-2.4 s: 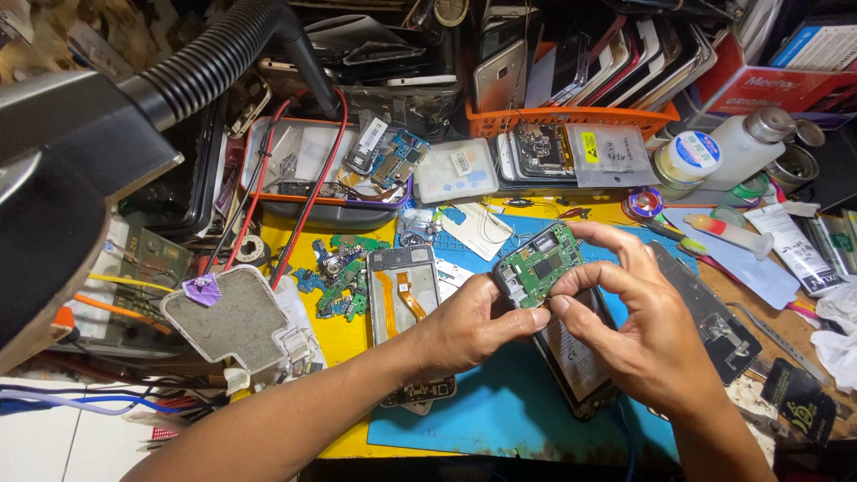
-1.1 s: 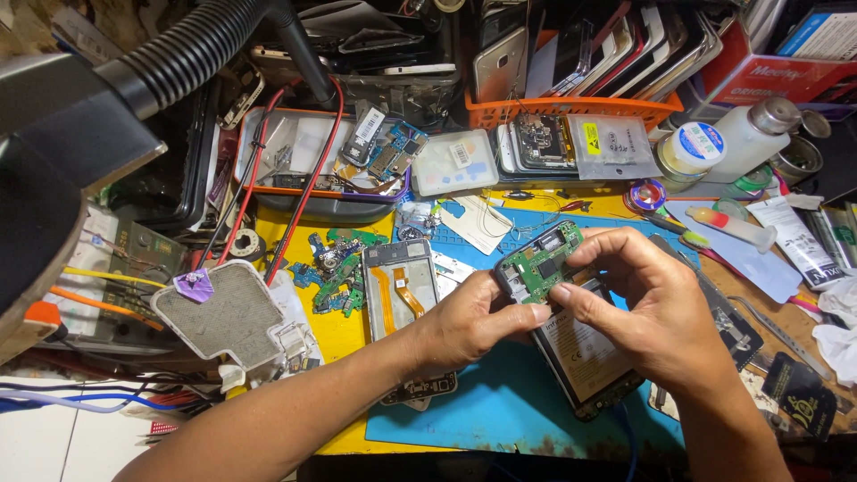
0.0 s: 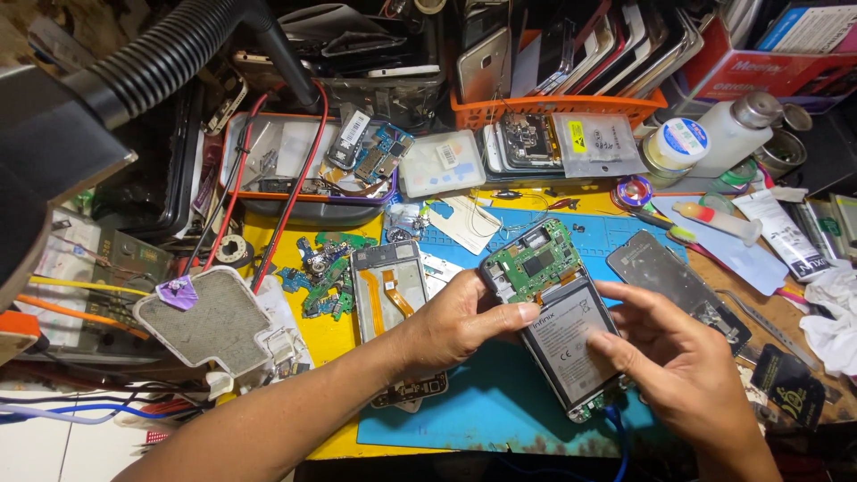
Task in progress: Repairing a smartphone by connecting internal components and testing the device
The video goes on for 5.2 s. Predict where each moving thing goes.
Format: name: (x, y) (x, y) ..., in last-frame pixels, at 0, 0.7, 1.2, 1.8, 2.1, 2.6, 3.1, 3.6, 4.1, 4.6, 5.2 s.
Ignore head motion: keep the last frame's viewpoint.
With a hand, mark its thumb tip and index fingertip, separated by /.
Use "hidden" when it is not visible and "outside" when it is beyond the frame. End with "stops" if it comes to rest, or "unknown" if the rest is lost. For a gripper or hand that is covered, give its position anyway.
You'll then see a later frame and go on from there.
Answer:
left hand: (537, 309)/(555, 291) (546, 326)/(567, 284) (541, 324)/(563, 289) (546, 329)/(552, 310) (545, 330)/(562, 300) (538, 318)/(556, 297) (540, 312)/(557, 291) (538, 312)/(550, 298) (539, 312)/(551, 298) (533, 315)/(531, 315) (536, 315)/(542, 309)
right hand: (596, 342)/(593, 289) (574, 313)/(572, 276) (545, 317)/(544, 302) (546, 308)/(559, 314) (561, 305)/(547, 283) (565, 300)/(569, 277) (547, 300)/(552, 282) (545, 301)/(550, 283) (543, 300)/(551, 283) (540, 299)/(551, 283) (547, 300)/(550, 285)

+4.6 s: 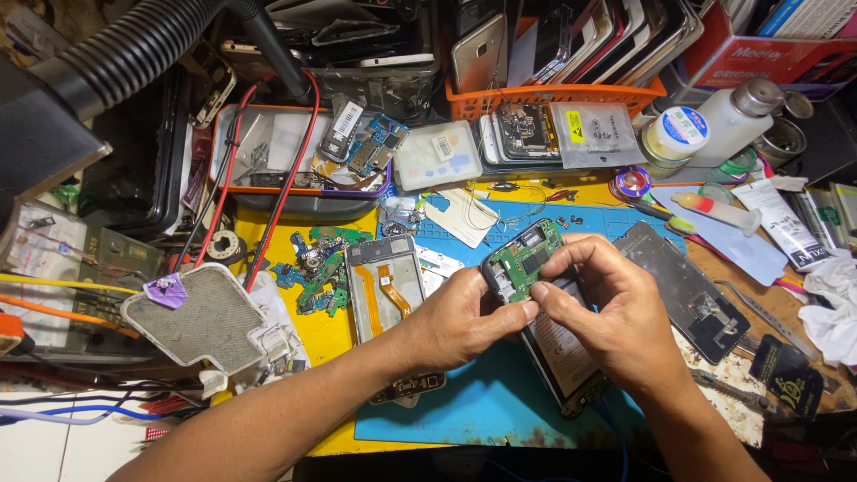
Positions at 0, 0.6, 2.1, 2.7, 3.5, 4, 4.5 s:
left hand: (531, 308)/(529, 308) (535, 307)/(540, 302) (529, 301)/(552, 286) (501, 300)/(526, 284) (521, 310)/(553, 287) (535, 310)/(557, 284) (532, 304)/(551, 290)
right hand: (538, 291)/(549, 275) (545, 293)/(549, 277) (536, 317)/(543, 306) (523, 326)/(516, 322) (540, 310)/(545, 296) (550, 306)/(546, 291) (546, 300)/(558, 277)

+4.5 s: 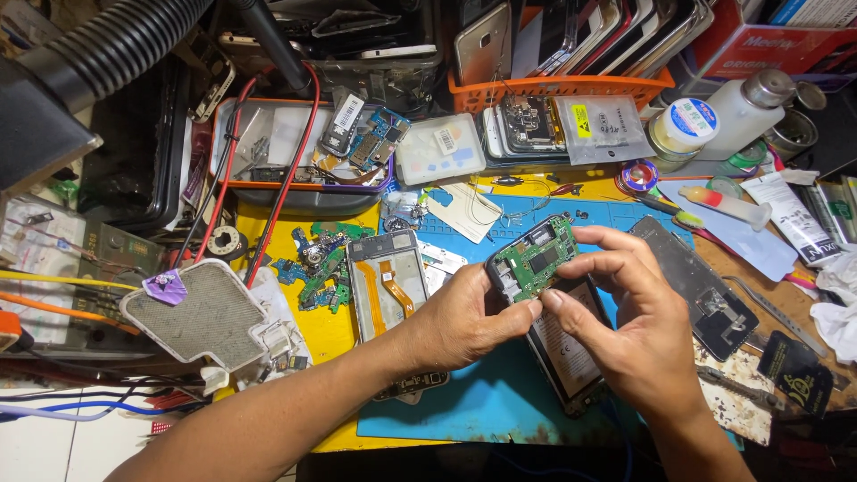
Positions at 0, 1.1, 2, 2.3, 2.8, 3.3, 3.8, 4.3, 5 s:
left hand: (538, 301)/(556, 287) (541, 307)/(558, 283) (540, 305)/(545, 300) (539, 303)/(550, 294) (536, 285)/(563, 271) (537, 289)/(538, 236) (542, 292)/(534, 249) (542, 300)/(533, 251) (545, 306)/(533, 259)
right hand: (552, 297)/(564, 274) (552, 293)/(557, 278) (556, 296)/(556, 277) (557, 309)/(552, 290) (525, 352)/(551, 283) (555, 360)/(554, 287) (558, 363)/(552, 290) (562, 361)/(555, 292) (558, 335)/(555, 295)

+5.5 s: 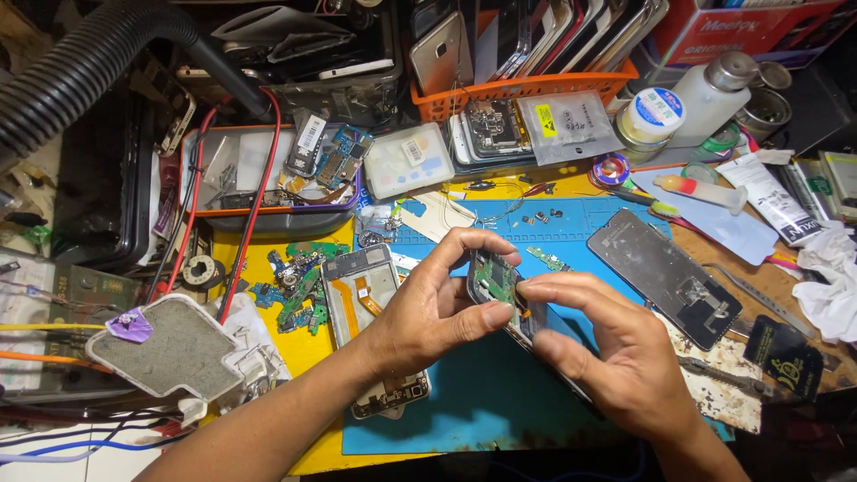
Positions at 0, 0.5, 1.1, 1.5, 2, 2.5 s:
left hand: (505, 313)/(507, 255) (494, 322)/(513, 236) (483, 312)/(509, 232) (495, 305)/(506, 244) stops
right hand: (538, 339)/(524, 297) (528, 338)/(520, 308) (514, 322)/(512, 305) (509, 318)/(507, 301) (525, 312)/(534, 273) (509, 309)/(525, 248)

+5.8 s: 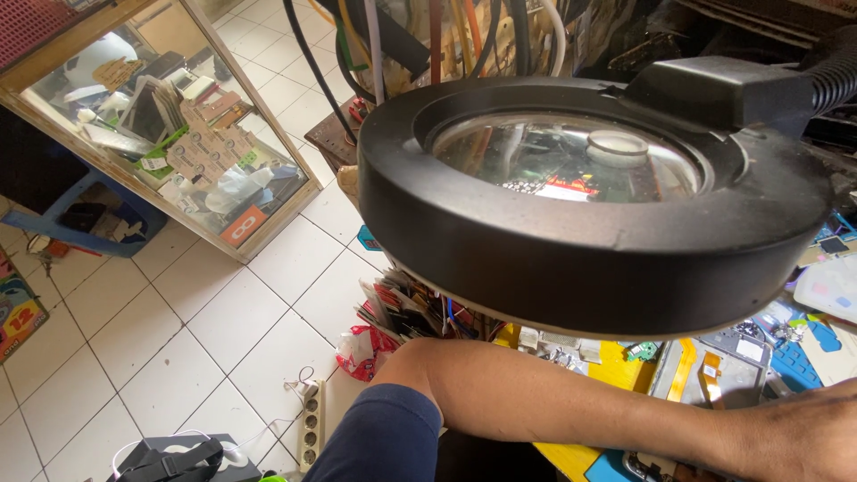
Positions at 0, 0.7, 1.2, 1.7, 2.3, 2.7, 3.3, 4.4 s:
left hand: outside/(846, 454) outside outside outside outside outside outside outside

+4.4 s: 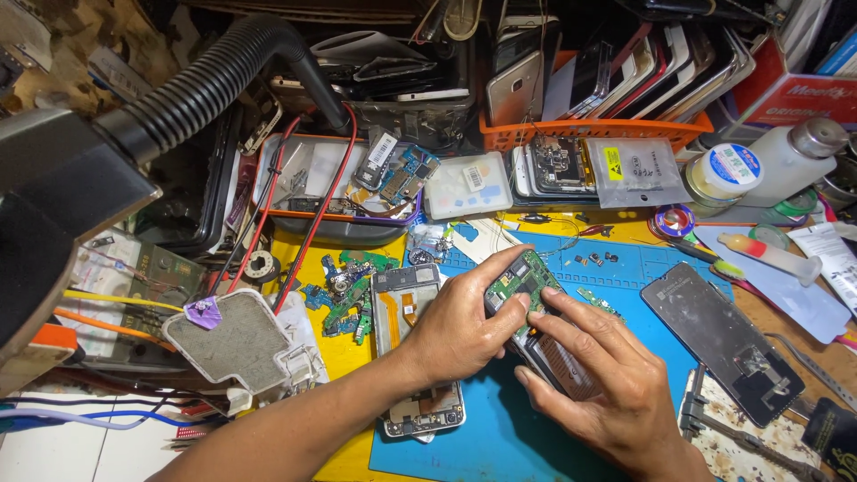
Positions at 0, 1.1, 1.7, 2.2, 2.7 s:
left hand: (526, 297)/(536, 245) (528, 316)/(544, 244) (529, 314)/(542, 247) (528, 285)/(537, 249) (525, 285)/(535, 248)

